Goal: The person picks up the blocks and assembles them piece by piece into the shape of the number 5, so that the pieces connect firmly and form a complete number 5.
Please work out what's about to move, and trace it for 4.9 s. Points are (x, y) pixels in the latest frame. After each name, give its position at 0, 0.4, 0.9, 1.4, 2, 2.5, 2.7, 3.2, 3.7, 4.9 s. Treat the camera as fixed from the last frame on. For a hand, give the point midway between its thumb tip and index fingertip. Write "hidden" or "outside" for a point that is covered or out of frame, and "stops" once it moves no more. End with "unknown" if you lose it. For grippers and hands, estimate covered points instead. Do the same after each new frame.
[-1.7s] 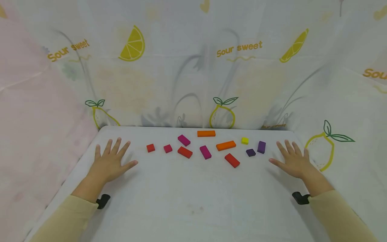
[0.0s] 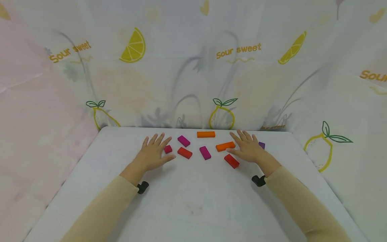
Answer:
magenta rectangular block: (184, 141) (184, 141) (184, 141) (184, 141) (184, 140) (184, 140) (185, 141) (190, 143) stops
left hand: (169, 147) (177, 144) (181, 140) (183, 138) (181, 141) (180, 142) (181, 142) (187, 143) stops
right hand: (226, 142) (218, 139) (211, 137) (210, 133) (209, 132) (209, 136) (209, 137) (208, 140) stops

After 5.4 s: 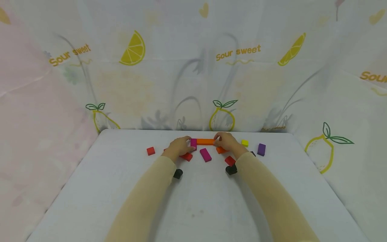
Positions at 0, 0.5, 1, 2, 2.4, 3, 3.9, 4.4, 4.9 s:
left hand: (189, 144) (189, 143) (190, 143) (200, 151) (203, 155) (203, 155) (199, 153) (192, 144) (191, 143)
right hand: (211, 142) (211, 142) (211, 141) (221, 147) (222, 149) (222, 149) (223, 147) (227, 142) (234, 140)

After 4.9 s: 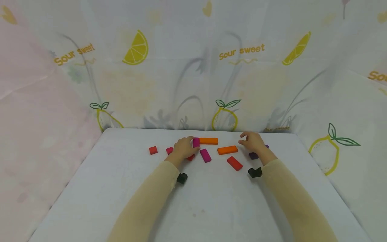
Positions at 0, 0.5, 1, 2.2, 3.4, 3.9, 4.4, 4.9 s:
small yellow cube: hidden (247, 142) (246, 142) (225, 137) (220, 141) stops
right hand: (237, 140) (243, 141) (244, 143) (221, 138) (217, 141) (216, 141) (217, 140) (221, 144)

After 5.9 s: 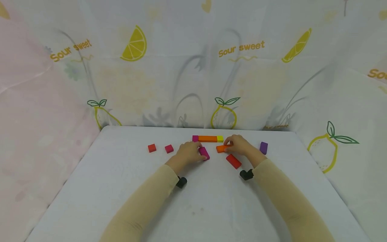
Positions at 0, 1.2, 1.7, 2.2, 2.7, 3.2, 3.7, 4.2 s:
magenta rectangular block: (204, 153) (196, 155) (196, 154) stops
long orange block: (226, 149) (215, 154) (213, 155) (213, 155) (210, 156) stops
left hand: (200, 154) (192, 154) stops
right hand: (221, 148) (211, 154) (208, 156) (212, 155) (210, 156) (208, 157) (210, 155) (212, 157)

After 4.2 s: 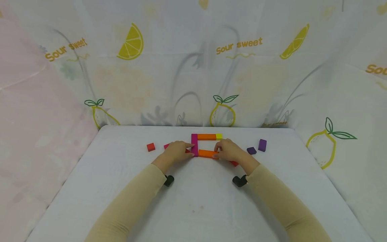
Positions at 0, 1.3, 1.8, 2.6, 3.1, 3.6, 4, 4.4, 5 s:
right hand: (211, 155) (211, 156) (213, 153) (236, 150) (245, 152) stops

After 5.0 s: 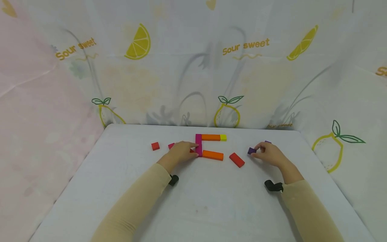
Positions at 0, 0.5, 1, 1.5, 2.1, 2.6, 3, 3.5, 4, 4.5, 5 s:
small dark purple cube: (252, 151) (242, 149) (233, 153) (229, 158) stops
right hand: (251, 154) (241, 152) (232, 155) (227, 159) (228, 160) (228, 158) (227, 158) (225, 157) (225, 157) (225, 157) (227, 155)

